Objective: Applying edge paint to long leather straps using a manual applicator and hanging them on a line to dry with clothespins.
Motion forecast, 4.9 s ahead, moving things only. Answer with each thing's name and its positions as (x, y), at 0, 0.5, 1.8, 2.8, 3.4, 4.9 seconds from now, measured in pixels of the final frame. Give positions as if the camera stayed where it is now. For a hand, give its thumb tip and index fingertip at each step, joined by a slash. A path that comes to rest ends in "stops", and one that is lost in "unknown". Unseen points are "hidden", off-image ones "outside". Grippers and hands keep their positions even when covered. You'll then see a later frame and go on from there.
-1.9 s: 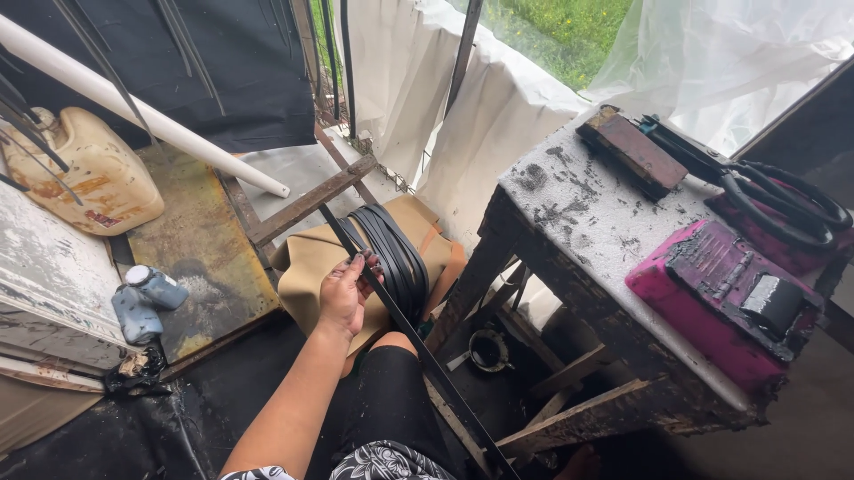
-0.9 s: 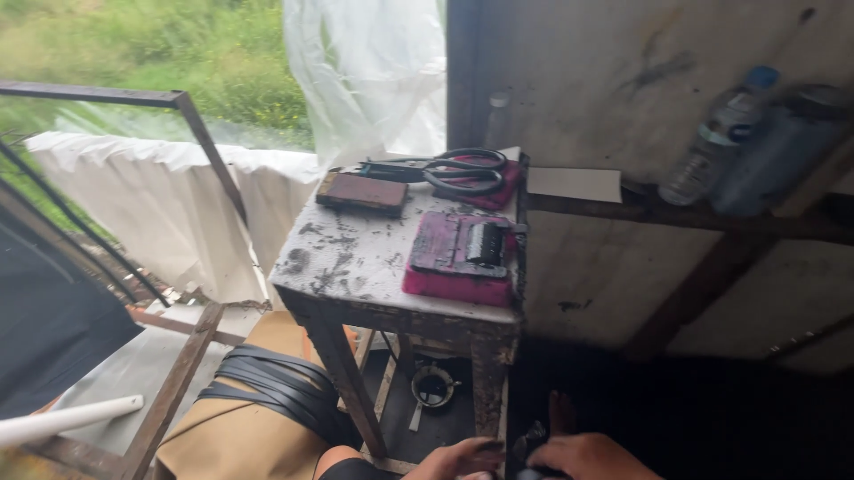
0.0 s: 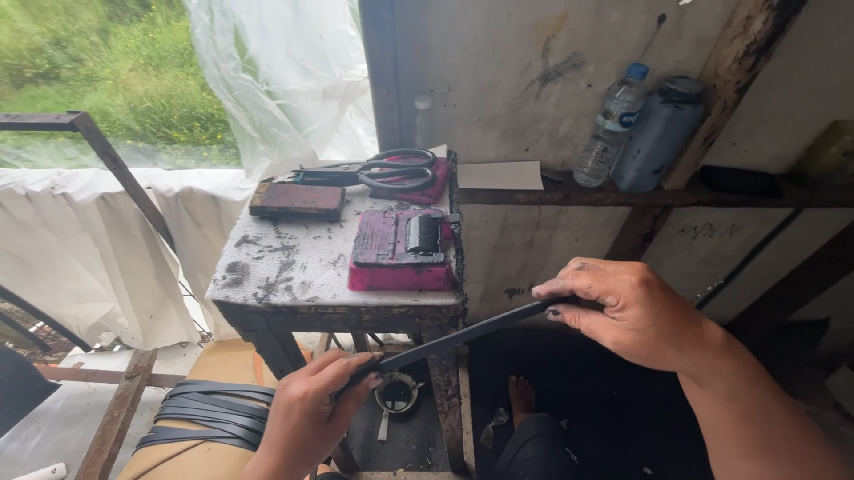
long black leather strap: (456, 337) (296, 263) (308, 221) (390, 228) (476, 229) (336, 220)
left hand: (373, 377)/(379, 356) (188, 304)/(188, 281) (244, 228)/(245, 213) (329, 229)/(329, 224) (415, 229)/(416, 230) (278, 224)/(282, 216)
right hand: (554, 317)/(534, 295) (491, 229)/(473, 214) (418, 221)/(405, 218) (508, 224)/(491, 221) (592, 237)/(574, 225) (423, 211)/(414, 210)

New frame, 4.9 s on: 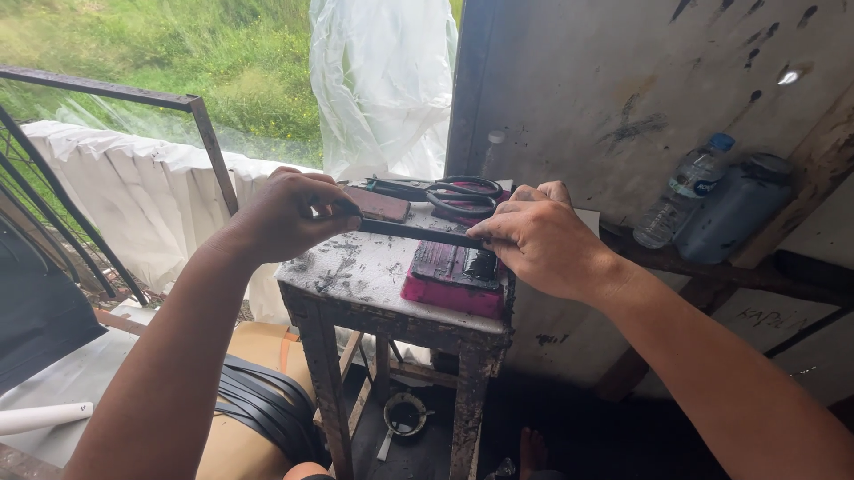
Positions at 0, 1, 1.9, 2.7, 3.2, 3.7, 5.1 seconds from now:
long black leather strap: (407, 232) (513, 261) (530, 261) (420, 241) (478, 253) (554, 273) (480, 244)
left hand: (354, 225)/(360, 219) (467, 252)/(460, 245) (507, 254)/(505, 242) (345, 237)/(350, 226) (399, 240)/(399, 238) (470, 254)/(467, 260) (403, 236)/(409, 222)
right hand: (491, 239)/(481, 237) (606, 280)/(590, 268) (569, 266)/(551, 257) (537, 257)/(515, 253) (600, 272)/(576, 266) (680, 309)/(652, 289) (574, 261)/(556, 251)

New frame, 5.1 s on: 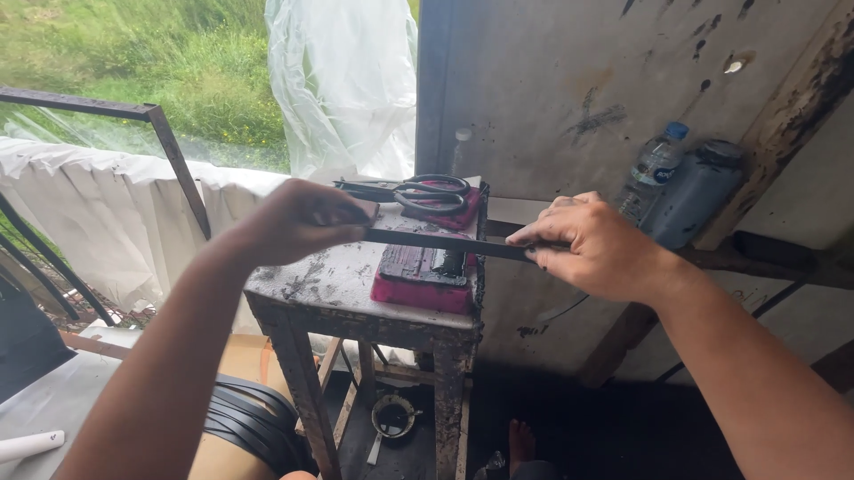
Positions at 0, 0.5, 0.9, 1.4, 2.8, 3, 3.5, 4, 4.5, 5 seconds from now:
long black leather strap: (443, 241) (397, 243) (442, 249) (522, 260) (520, 253) (494, 248) (427, 242) (469, 252) (539, 264) (573, 270)
left hand: (366, 237)/(371, 224) (317, 232)/(316, 223) (353, 238)/(352, 234) (435, 245)/(433, 249) (474, 239)/(473, 234) (412, 235)/(418, 224) (327, 230)/(332, 221) (373, 240)/(370, 242) (437, 247)/(435, 252) (467, 242)/(443, 247)
right hand: (535, 253)/(517, 244) (508, 252)/(487, 248) (550, 259)/(529, 252) (635, 282)/(610, 266) (556, 263)/(533, 253) (555, 261)/(536, 249) (519, 254)/(498, 247) (564, 267)/(534, 259) (637, 282)/(610, 268) (662, 287)/(636, 281)

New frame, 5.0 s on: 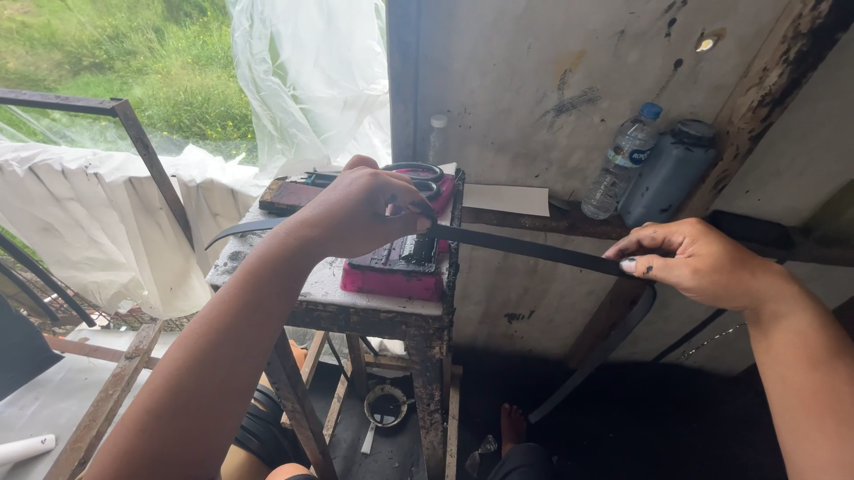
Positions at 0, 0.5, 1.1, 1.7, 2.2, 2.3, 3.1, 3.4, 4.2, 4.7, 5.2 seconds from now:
long black leather strap: (540, 251) (529, 240) (478, 230) (428, 232) (469, 238) (478, 238) (550, 247) (566, 251) (577, 281) (465, 229) (460, 235)
left hand: (432, 226)/(410, 232) (444, 219)/(441, 215) (381, 221)/(388, 210) (308, 223)/(310, 215) (366, 228)/(362, 232) (376, 228)/(372, 232) (432, 219)/(415, 224) (435, 215)/(412, 226) (411, 215)/(412, 205) (280, 208)/(285, 204) (294, 222)/(292, 217)
right hand: (630, 264)/(605, 261) (587, 235)/(547, 253) (520, 232)/(504, 226) (489, 237)/(470, 232) (540, 239)/(520, 234) (551, 242)/(531, 234) (603, 249)/(587, 250) (596, 248)/(585, 257) (527, 233)/(513, 228) (503, 229)/(492, 225) (505, 233)/(489, 228)

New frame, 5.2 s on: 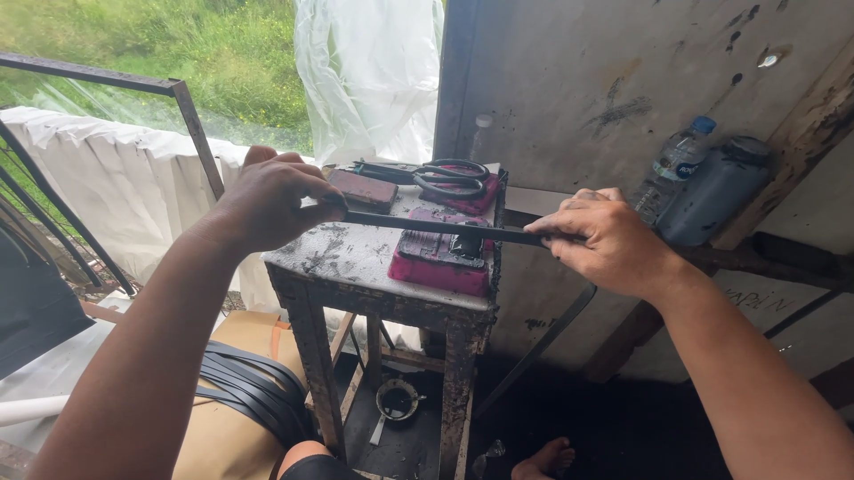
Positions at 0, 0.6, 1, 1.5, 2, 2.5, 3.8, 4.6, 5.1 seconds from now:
long black leather strap: (507, 236) (586, 250) (634, 262) (672, 284) (640, 294) (654, 290) (609, 253) (650, 261) (668, 318)
left hand: (345, 211)/(343, 206) (428, 223)/(422, 233) (472, 232)/(464, 228) (493, 210)/(473, 216) (502, 213)/(494, 212) (438, 205)/(438, 201) (488, 232)/(483, 227) (516, 236)/(507, 228) (509, 230)/(491, 228)
right hand: (552, 238)/(536, 232) (640, 261)/(622, 248) (684, 270)/(665, 259) (696, 269)/(664, 282) (629, 246)/(591, 252) (603, 236)/(583, 230) (658, 255)/(631, 248) (697, 260)/(666, 254) (675, 267)/(665, 255)

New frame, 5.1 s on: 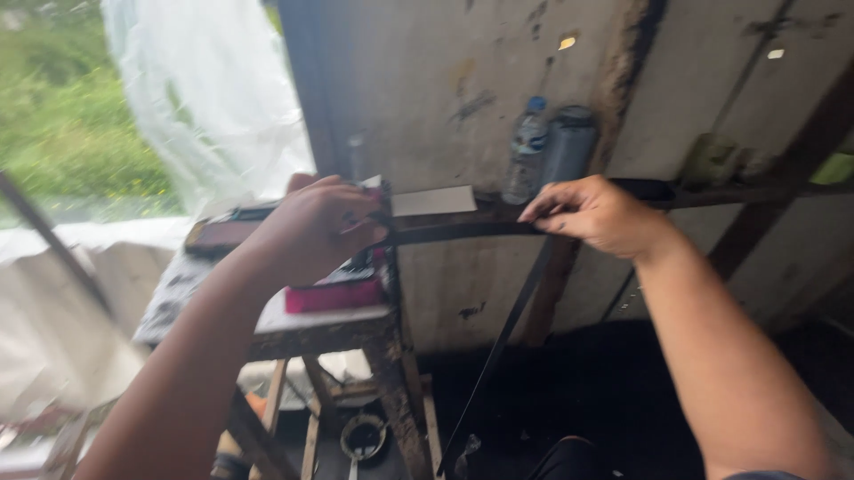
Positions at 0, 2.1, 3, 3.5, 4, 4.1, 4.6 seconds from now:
long black leather strap: (536, 271) hidden outside outside outside outside outside

